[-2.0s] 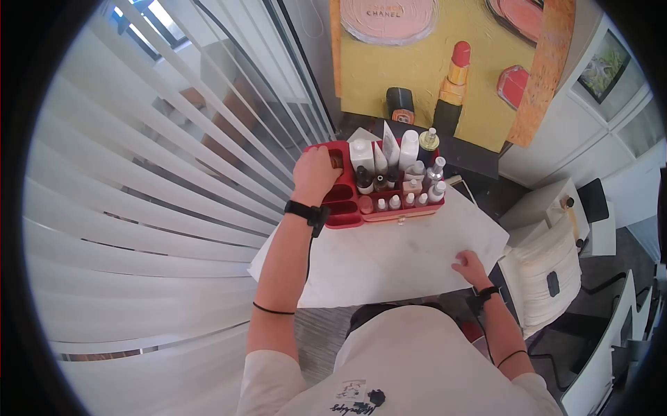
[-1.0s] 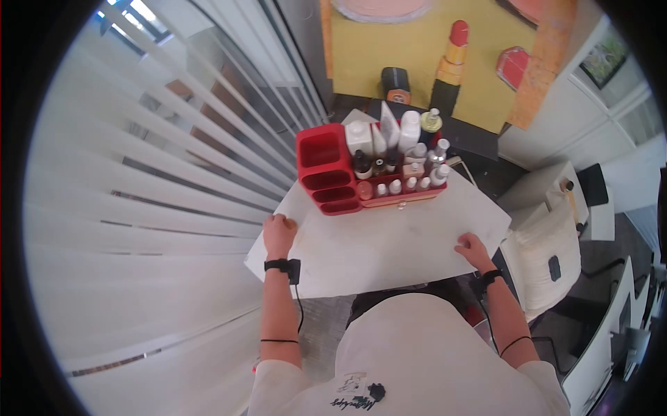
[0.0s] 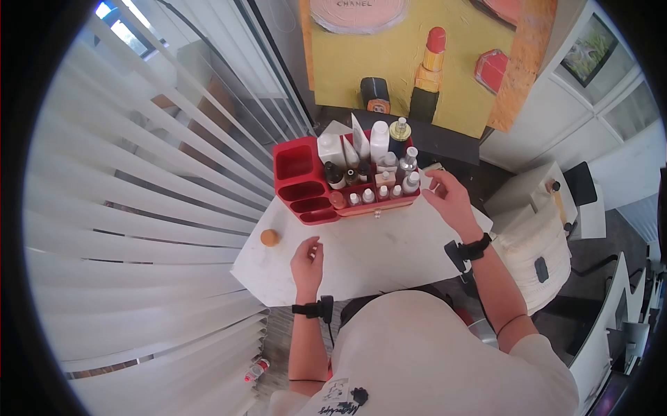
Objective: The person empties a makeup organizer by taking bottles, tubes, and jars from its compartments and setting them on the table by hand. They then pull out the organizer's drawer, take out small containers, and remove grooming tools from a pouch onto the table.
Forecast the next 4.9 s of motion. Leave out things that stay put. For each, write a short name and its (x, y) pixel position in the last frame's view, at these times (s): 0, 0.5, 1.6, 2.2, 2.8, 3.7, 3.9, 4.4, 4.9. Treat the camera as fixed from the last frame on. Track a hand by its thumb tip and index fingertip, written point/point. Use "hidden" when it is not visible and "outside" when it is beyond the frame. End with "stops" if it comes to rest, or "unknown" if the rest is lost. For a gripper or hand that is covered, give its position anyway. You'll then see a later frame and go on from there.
small pink bottle: (338, 199) (337, 200) (278, 257) (281, 249) stops
clear bottle with white cap: (412, 183) (425, 175) (430, 196) stops
mini pink bottle with white cap: (397, 191) (397, 191) (397, 191) (397, 191) (418, 195) (450, 201) (450, 206) (434, 204) (433, 204)
mini yellowish bottle with white cap: (384, 192) (384, 192) (384, 192) (384, 192) (385, 191) (460, 204) (460, 210) (451, 209) (443, 207)
pair of mini clear bottles with white caps: (362, 198) (362, 198) (362, 198) (362, 198) (367, 194) (357, 196) (357, 195) (277, 247) (276, 262)
left hand: (319, 247)/(316, 238) (343, 207)/(334, 192) (281, 259)/(274, 254) (282, 248)/(270, 243) (370, 201)/(368, 186) (352, 200)/(355, 192) (349, 202)/(354, 192) (270, 254)/(267, 242) (274, 264)/(271, 259)
right hand: (427, 192)/(428, 178) (427, 181)/(434, 169) (428, 202)/(433, 188) (435, 206)/(435, 196) (385, 197)/(383, 185) (460, 202)/(462, 193) (455, 206)/(457, 201) (436, 204)/(438, 198) (435, 206)/(438, 198)

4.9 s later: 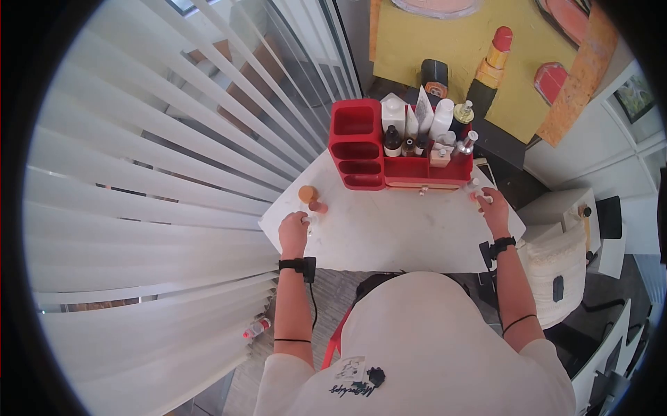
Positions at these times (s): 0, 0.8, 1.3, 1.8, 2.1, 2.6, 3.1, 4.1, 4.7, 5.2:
square peach foundation bottle: (440, 157) (440, 157) (440, 157) (439, 158) (441, 165) (513, 203) (491, 210) hidden (494, 211) (494, 211)
frosted glass bottle: (445, 141) (445, 141) (445, 141) (445, 141) (445, 141) (445, 141) (445, 141) (442, 152) (527, 223) (507, 220)
left hand: (306, 222)/(304, 216) (309, 225)/(305, 212) (309, 214)/(296, 203) (394, 178)/(394, 168) (395, 191)/(395, 184) (350, 213)/(350, 207) (345, 216)/(345, 212) (342, 225)/(342, 221) stops
right hand: (478, 198)/(482, 190) (483, 220)/(495, 205) (495, 214)/(504, 201) (449, 168)/(446, 149) (443, 173)/(445, 164) (518, 207)/(523, 200) (494, 215)/(499, 209) (444, 161)/(445, 145) (527, 229)/(534, 220) (507, 225)/(514, 216)

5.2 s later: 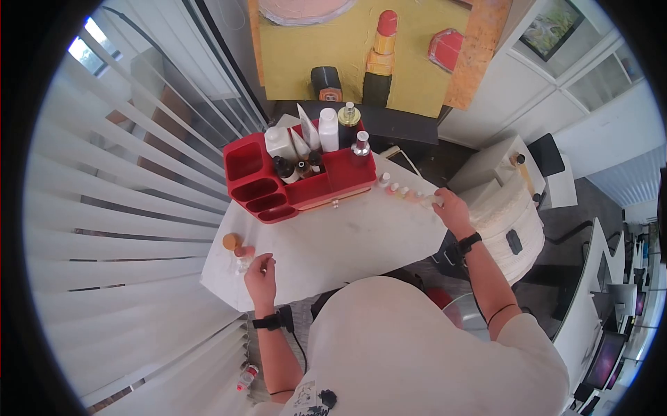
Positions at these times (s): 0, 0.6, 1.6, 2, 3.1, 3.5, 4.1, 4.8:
clear bottle with silver cap: (361, 146) (361, 146) (389, 194) (381, 193) hidden hidden hidden hidden
dark dropper bottle with white label: (286, 170) (286, 170) (286, 170) (286, 170) (234, 220) (233, 295) (232, 287) (223, 292)
amber bottle with black cap: (303, 168) (303, 168) (303, 168) (303, 168) (303, 168) (300, 168) (300, 167) (287, 179)
left hand: (270, 261)/(270, 257) (274, 258)/(273, 252) (278, 242)/(277, 236) (267, 200)/(261, 187) (217, 229)/(210, 223) (224, 292)/(218, 290) (232, 289)/(222, 283) (290, 204)/(276, 178)
right hand: (434, 205)/(438, 194) (391, 163)/(396, 142) (393, 194)/(397, 182) (383, 197)/(385, 187) (308, 179)/(302, 159) (302, 173)/(299, 160) (303, 174)/(301, 161) (300, 184)/(295, 168)

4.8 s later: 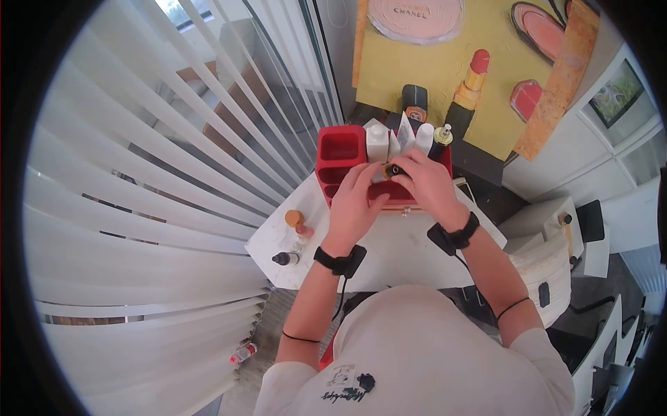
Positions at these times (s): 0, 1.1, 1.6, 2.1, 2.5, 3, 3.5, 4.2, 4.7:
amber bottle with black cap: (390, 171) (315, 222) stops
small dark bottle with black cap: hidden (420, 232) (400, 230) (320, 213) stops
dark pump bottle with gold top: (442, 139) (442, 139) (442, 139) (442, 139) (442, 139) (442, 139) (447, 139) (378, 236) (309, 242)
left hand: (382, 194)/(379, 166) (315, 224)/(314, 214) (382, 246)/(382, 223) (326, 218)/(322, 208) (320, 215)/(315, 211) (321, 217)/(316, 206) (329, 220)/(324, 212) (383, 249)/(377, 216) (317, 249)/(304, 232)
right hand: (396, 179)/(396, 164) (422, 234)/(420, 226) (399, 236)/(397, 227) (428, 233)/(426, 220) (456, 244)/(455, 235) (470, 189)/(473, 172) (443, 145)/(448, 123) (403, 247)/(401, 222) (448, 226)/(447, 211)

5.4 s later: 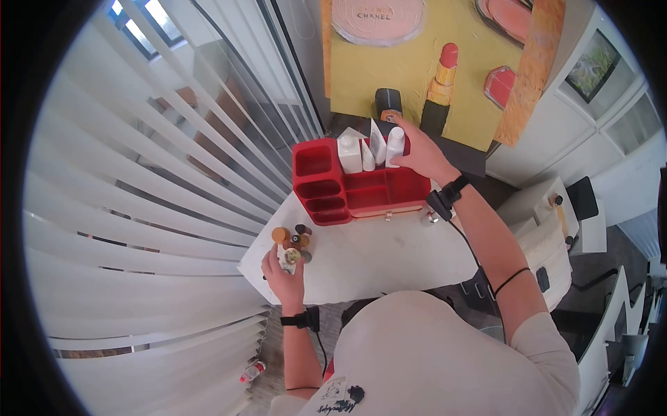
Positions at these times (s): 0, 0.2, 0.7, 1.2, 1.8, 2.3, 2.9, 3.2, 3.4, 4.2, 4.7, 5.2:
tall white bottle: (395, 147) (397, 146) (469, 205) (462, 232) (453, 227) stops
large white tube: (377, 142) (377, 142) (377, 142) (377, 142) (377, 142) (377, 142) (470, 171) (480, 247) (473, 239) (465, 234) stops
square white bottle: (350, 153) (350, 153) (350, 153) (350, 153) (350, 153) (349, 153) (351, 151) (326, 153) (313, 210) (296, 285) (291, 278) (286, 274)
left hand: (299, 261)/(278, 246) (305, 255)/(288, 240) (341, 244)/(337, 235) (359, 228)/(360, 217) (354, 223)/(354, 213) (346, 157)/(342, 128) (353, 157)/(351, 131) (330, 166)/(322, 131) (315, 220)/(299, 189) (297, 294)/(285, 275) (299, 285)/(284, 269) (295, 285)/(277, 267)
right hand: (395, 157)/(395, 121) (397, 154)/(397, 125) (472, 220)/(479, 185) (460, 244)/(462, 224) (459, 239)/(454, 221) (394, 151)/(401, 135) (497, 179)/(491, 173) (495, 243)/(494, 246) (486, 242)/(485, 242) (486, 229)/(488, 219) (446, 212)/(444, 196) (368, 153)/(378, 139)

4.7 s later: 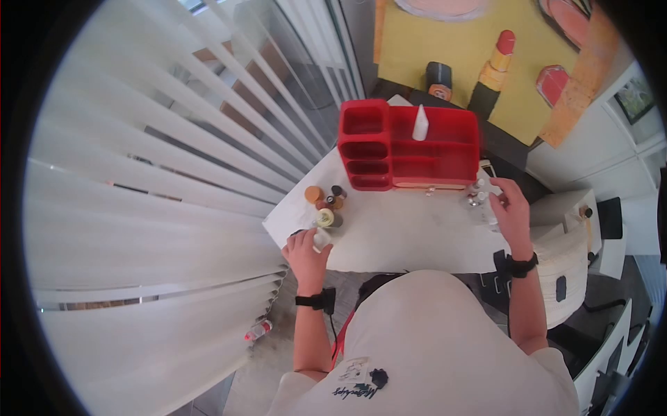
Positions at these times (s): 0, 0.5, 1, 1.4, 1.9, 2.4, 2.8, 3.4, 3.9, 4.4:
small white tube: (420, 124) (421, 124) (414, 172) (405, 230) (315, 267) (304, 253) (305, 253) (313, 252) stops
organizer drawer with knob: (430, 186) (430, 186) (430, 186) (430, 186) (430, 186) (430, 186) (430, 186) (430, 186) (430, 194) (430, 206)
left hand: (328, 248)/(315, 230) (325, 248)/(309, 227) (366, 238)/(358, 218) (403, 238)/(407, 221) (307, 273)/(302, 270) (307, 255)/(302, 254) (309, 258)/(301, 254) (370, 234)/(368, 229) (396, 211)/(384, 187) (394, 212)/(391, 203)
right hand: (492, 197)/(493, 181) (425, 121)/(436, 110) (427, 174)/(424, 164) (415, 233)/(413, 225) (433, 225)/(428, 215) (450, 230)/(449, 223) (438, 217)/(437, 208) (434, 187)/(429, 190) (434, 208)/(427, 212) (438, 227)/(430, 229)

